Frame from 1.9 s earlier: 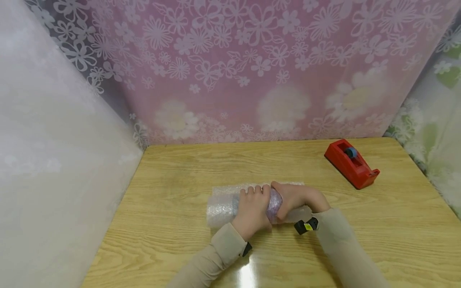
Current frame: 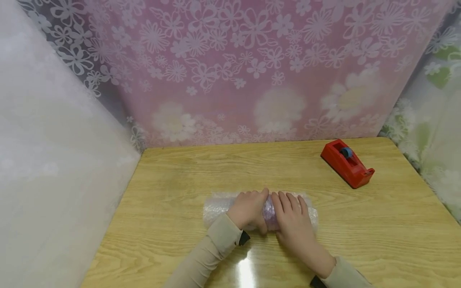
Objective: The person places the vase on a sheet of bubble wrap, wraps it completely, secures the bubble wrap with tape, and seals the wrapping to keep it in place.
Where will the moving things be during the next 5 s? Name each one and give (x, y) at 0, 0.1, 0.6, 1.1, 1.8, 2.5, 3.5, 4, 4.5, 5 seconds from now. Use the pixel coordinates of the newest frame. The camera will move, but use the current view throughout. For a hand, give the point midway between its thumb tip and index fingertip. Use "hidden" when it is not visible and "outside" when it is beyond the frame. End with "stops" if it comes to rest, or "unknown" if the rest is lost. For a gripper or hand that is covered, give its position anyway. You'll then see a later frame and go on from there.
bubble-wrapped purple vase: (260, 212) (260, 212) (259, 212) (259, 212) (260, 210) (259, 207) stops
left hand: (271, 215) (272, 217) (271, 213) (271, 209) (271, 213) (271, 209) (272, 204) stops

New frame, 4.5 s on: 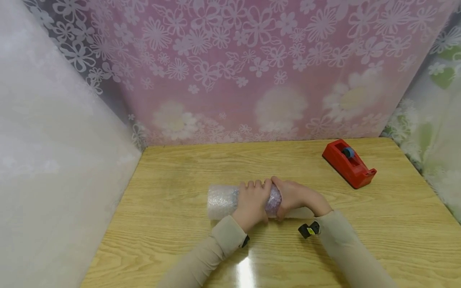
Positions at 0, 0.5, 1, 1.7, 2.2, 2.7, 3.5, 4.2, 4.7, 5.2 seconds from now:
bubble-wrapped purple vase: (261, 202) (260, 202) (260, 209) (261, 212) (262, 214) (262, 216) (261, 217) (261, 215) (261, 212) (263, 209)
left hand: (272, 203) (273, 204) (277, 210) (275, 212) (273, 212) (272, 218) (273, 212) (274, 213) (274, 211) (276, 210)
right hand: (277, 202) (277, 203) (274, 212) (277, 211) (278, 213) (281, 218) (281, 216) (281, 213) (279, 210) (279, 209)

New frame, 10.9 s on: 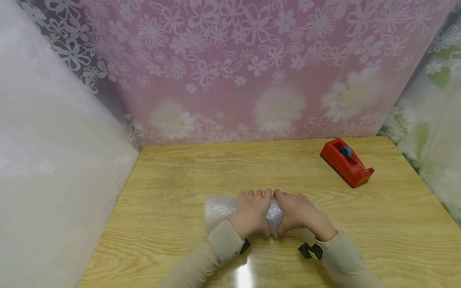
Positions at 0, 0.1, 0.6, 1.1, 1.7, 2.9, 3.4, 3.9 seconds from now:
bubble-wrapped purple vase: (263, 215) (263, 215) (262, 214) (262, 212) (263, 212) (261, 210) (260, 206) (259, 204)
left hand: (273, 215) (273, 215) (273, 214) (273, 214) (273, 215) (272, 210) (272, 205) (272, 204)
right hand: (281, 216) (281, 216) (281, 214) (281, 213) (279, 209) (273, 204) (275, 204) (276, 202)

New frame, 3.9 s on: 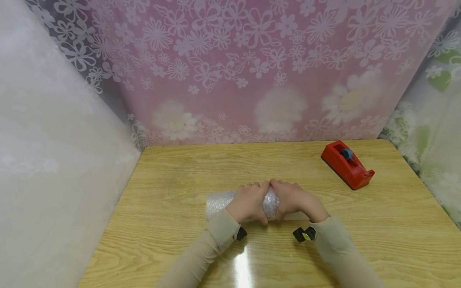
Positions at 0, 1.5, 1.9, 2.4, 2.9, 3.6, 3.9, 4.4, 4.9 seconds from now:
left hand: (272, 204) (272, 205) (274, 203) (272, 202) (269, 198) (269, 197) stops
right hand: (277, 203) (275, 204) (275, 202) (275, 200) (277, 193) (289, 180) (277, 186) (273, 180) (270, 180)

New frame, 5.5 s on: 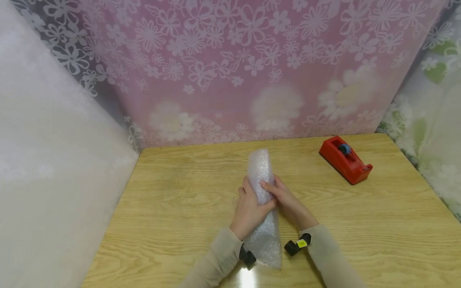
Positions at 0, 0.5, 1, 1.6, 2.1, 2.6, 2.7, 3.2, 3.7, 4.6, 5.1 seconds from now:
right hand: (267, 178) (297, 165) (358, 165) (365, 162) (362, 165) (355, 170) (354, 170) (355, 170) (355, 170) (359, 165) (359, 164)

